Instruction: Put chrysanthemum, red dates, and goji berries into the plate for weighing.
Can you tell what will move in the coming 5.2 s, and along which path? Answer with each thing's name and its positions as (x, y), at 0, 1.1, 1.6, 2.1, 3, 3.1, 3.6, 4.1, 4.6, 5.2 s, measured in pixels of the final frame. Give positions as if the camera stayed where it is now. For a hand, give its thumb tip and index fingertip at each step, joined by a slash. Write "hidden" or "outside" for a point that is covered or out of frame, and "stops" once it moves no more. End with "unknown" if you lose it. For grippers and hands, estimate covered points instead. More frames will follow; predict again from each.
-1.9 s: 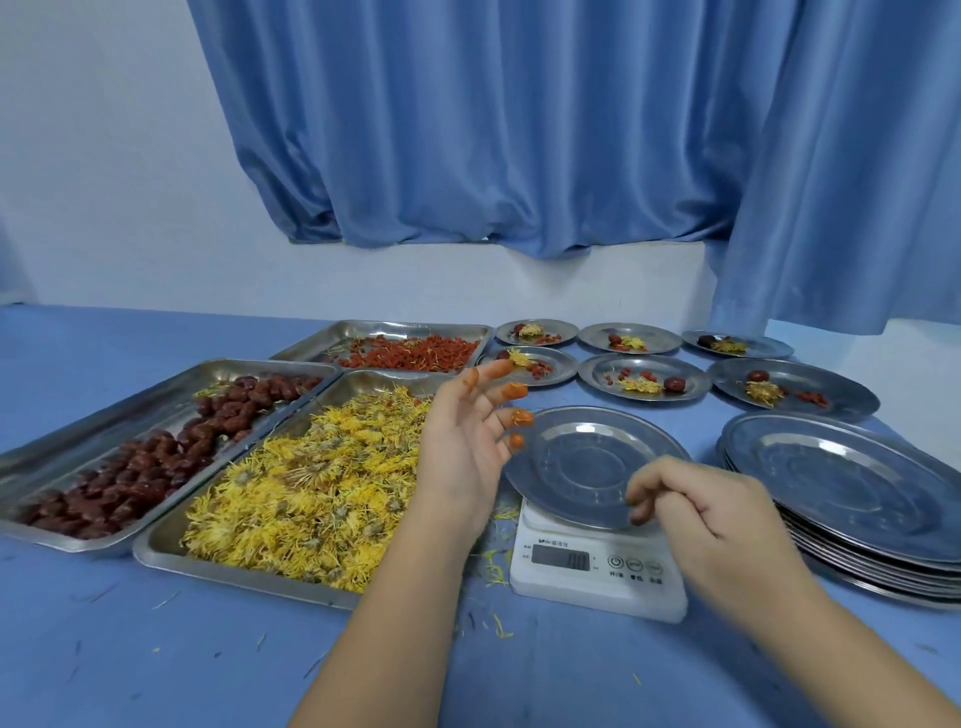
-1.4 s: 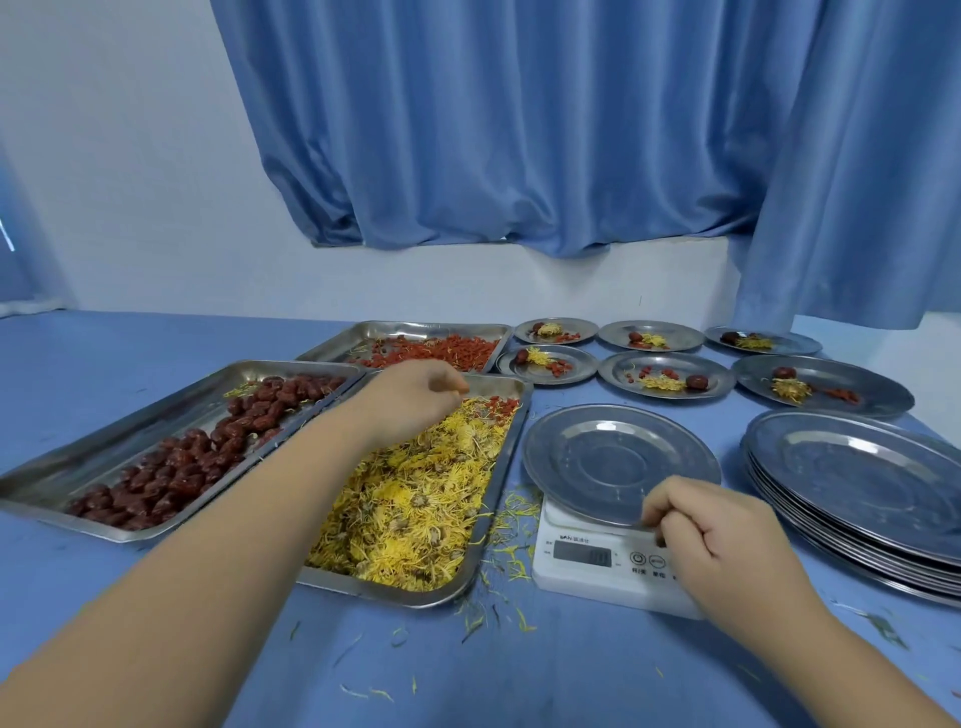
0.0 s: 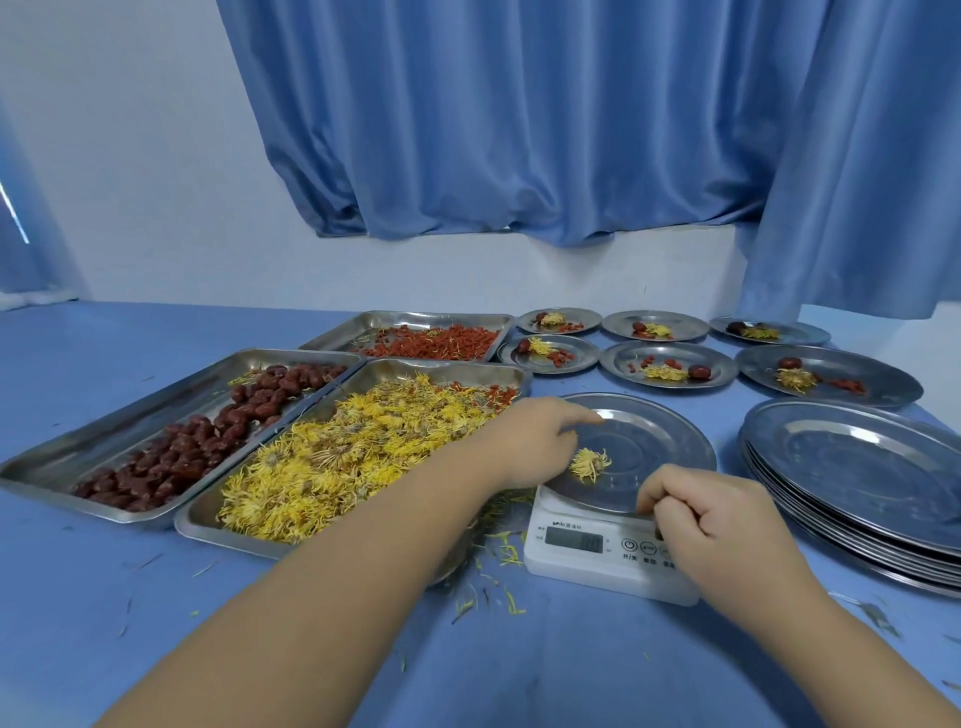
dark yellow chrysanthemum: hidden hidden (361, 403) (569, 419) (610, 439) stops
dried red date: hidden hidden hidden hidden hidden hidden hidden (282, 409) (422, 371) (564, 438)
left hand: (566, 430)/(601, 410) (351, 416)/(366, 402) (393, 369)/(401, 386) (588, 400)/(596, 398) (428, 387)/(443, 384) (360, 372)/(374, 371) (249, 406)/(276, 400) (275, 410)/(296, 407) (425, 359)/(436, 361) (576, 419)/(582, 414)
right hand: (670, 508)/(644, 527) (665, 514)/(636, 537) (665, 512)/(637, 535) (680, 497)/(652, 513) (513, 461)/(480, 471) (479, 450)/(448, 452) (455, 474)/(436, 474) (463, 470)/(445, 471) (621, 409)/(597, 392) (688, 389)/(670, 388)

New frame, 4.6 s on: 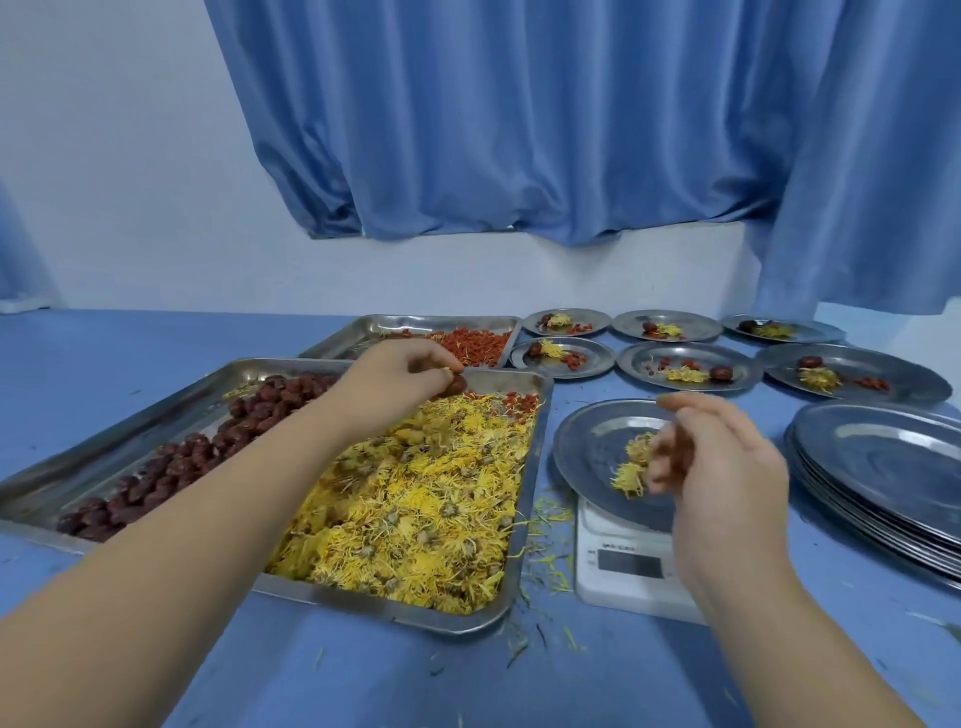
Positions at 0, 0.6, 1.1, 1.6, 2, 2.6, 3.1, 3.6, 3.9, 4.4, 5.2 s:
dried red date: (452, 383) (604, 450) (607, 464) stops
pinch of red goji berries: hidden hidden hidden hidden hidden hidden hidden hidden (467, 344) (463, 339) (568, 357)
left hand: (455, 370)/(467, 371) (617, 430)/(622, 423) (536, 362)/(540, 370) (482, 307)/(478, 326) (481, 359)/(471, 368) (470, 363)/(485, 372) (467, 350)/(480, 351) (472, 349)/(479, 345) (462, 349)/(480, 348) (457, 347)/(481, 341) (577, 354)/(590, 343)
right hand: (682, 421)/(660, 403) (755, 398)/(737, 397) (705, 380)/(691, 375) (637, 318)/(628, 318) (636, 326)/(625, 323) (636, 326)/(626, 334) (645, 323)/(634, 332) (647, 320)/(635, 329) (647, 322)/(634, 331) (648, 324)/(633, 333) (672, 296)/(664, 304)

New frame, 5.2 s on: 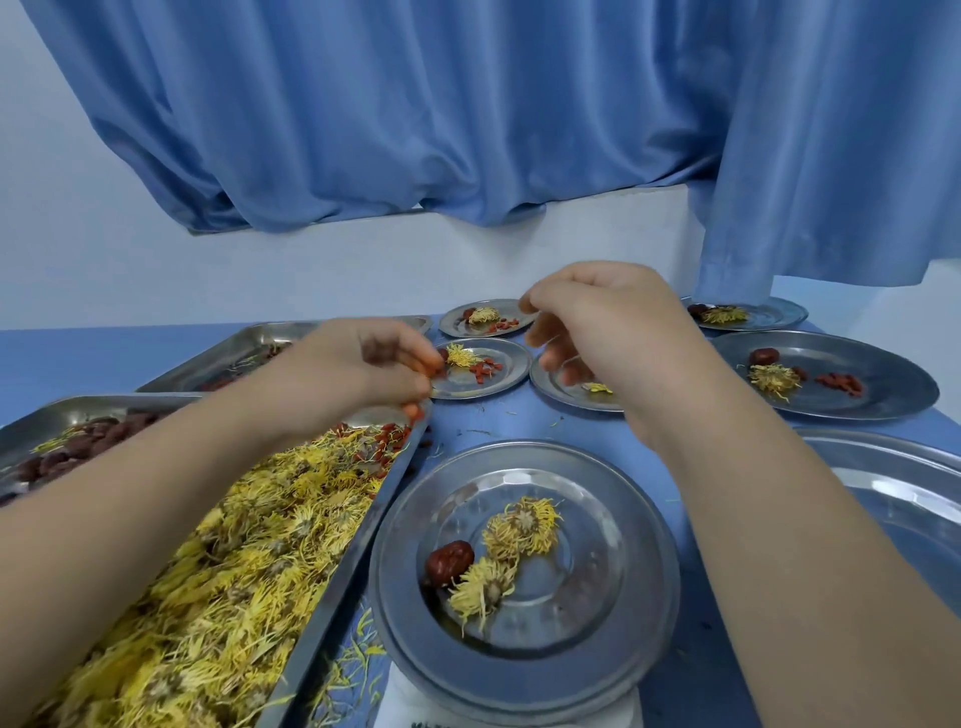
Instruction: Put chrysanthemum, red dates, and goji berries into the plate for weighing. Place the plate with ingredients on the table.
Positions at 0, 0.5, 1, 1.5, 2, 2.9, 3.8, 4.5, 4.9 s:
round steel plate: (524, 573) (524, 573) (524, 573) (524, 573) (524, 573) (524, 573) (524, 573) (524, 573) (536, 459)
pinch of red goji berries: (425, 387) (463, 457) (459, 472) (456, 462) (469, 453) (443, 527) stops
left hand: (423, 388)/(438, 373) (470, 446)/(497, 426) (452, 461)/(487, 432) (447, 457)/(486, 421) (476, 434)/(488, 428) (483, 468)/(483, 444) (462, 410)/(468, 449) (449, 402)/(460, 431) (364, 304)/(391, 316)
right hand: (534, 302)/(517, 316) (530, 281)/(513, 294) (515, 331)/(511, 355) (510, 348)/(511, 373) (487, 405)/(499, 421) (498, 429)/(510, 438) (534, 520)/(533, 521) (649, 605)/(661, 620) (670, 514)/(689, 506)

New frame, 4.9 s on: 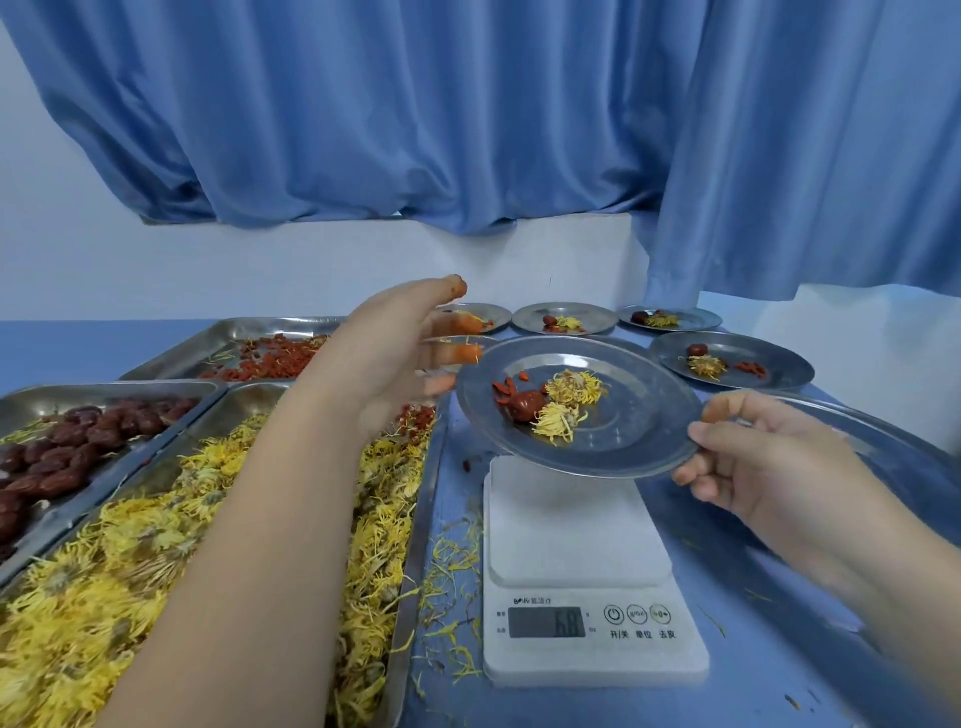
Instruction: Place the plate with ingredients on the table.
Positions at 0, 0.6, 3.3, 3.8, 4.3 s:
round steel plate: (580, 405) (515, 257) hidden (461, 314) (461, 314)
left hand: (465, 281)/(475, 294) (314, 238)/(369, 246) unknown
right hand: (685, 431)/(703, 419) (581, 265)/(586, 248) unknown

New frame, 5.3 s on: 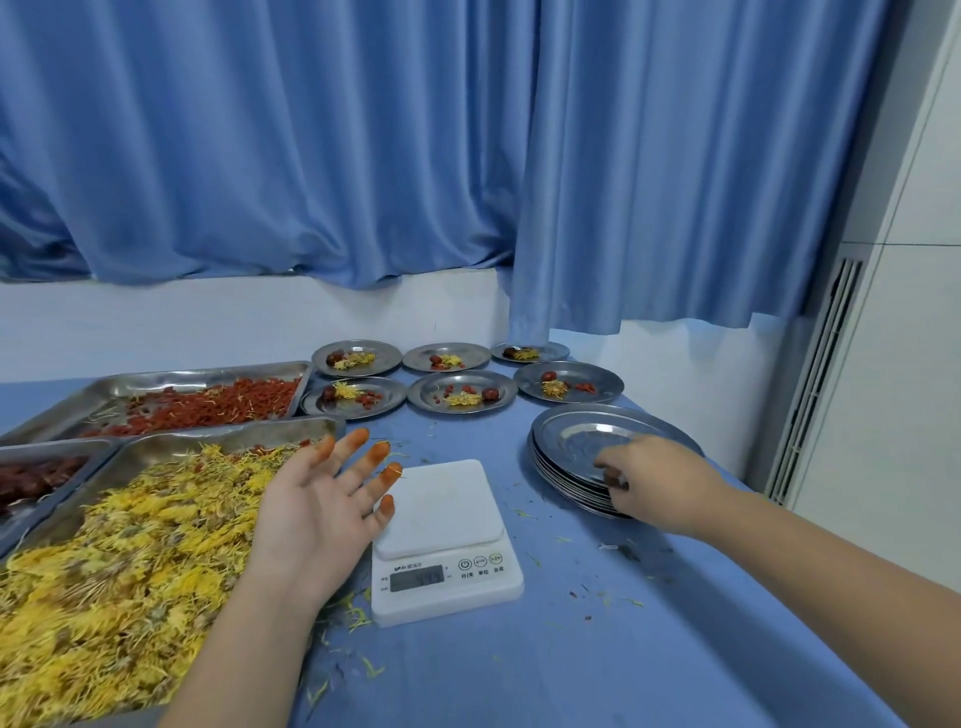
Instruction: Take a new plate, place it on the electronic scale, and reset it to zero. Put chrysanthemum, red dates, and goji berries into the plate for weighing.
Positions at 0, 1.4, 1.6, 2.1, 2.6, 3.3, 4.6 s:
round steel plate: (604, 443) (440, 487) stops
left hand: (339, 437)/(373, 431) (287, 441)/(318, 432) (287, 445)/(318, 437) (290, 448)/(321, 439) (337, 446)/(363, 441) (337, 468)/(345, 443) (176, 501)/(178, 480)
right hand: (622, 483)/(613, 484) (473, 550)/(477, 531) (501, 586)/(502, 566) (489, 596)/(493, 561) (487, 605)/(497, 581) (461, 528)/(513, 537) (465, 532)/(518, 538)

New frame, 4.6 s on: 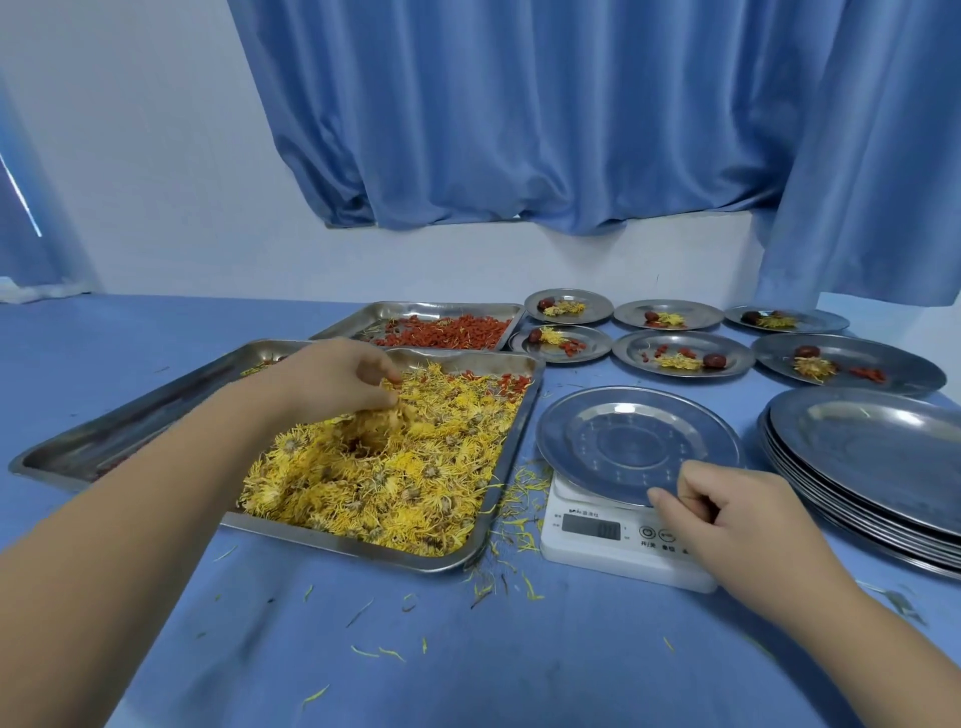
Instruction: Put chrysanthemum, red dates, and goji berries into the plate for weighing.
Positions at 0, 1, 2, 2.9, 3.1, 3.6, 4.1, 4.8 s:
large yellow chrysanthemum: hidden (418, 433) (596, 406) (627, 441) stops
dried red date: hidden hidden hidden hidden hidden hidden (269, 413) (505, 392)
left hand: (401, 396)/(405, 380) (425, 453)/(440, 416) (601, 392)/(615, 388) (471, 378)/(482, 384) (349, 349)/(356, 362) (256, 416)/(271, 413) (264, 421)/(281, 411) (507, 382)/(522, 365)
right hand: (653, 498)/(722, 525) (654, 497)/(724, 526) (692, 461)/(756, 496) (528, 456)/(567, 494) (484, 465)/(498, 482) (488, 470)/(494, 482) (496, 467)/(501, 488) (668, 384)/(648, 399)

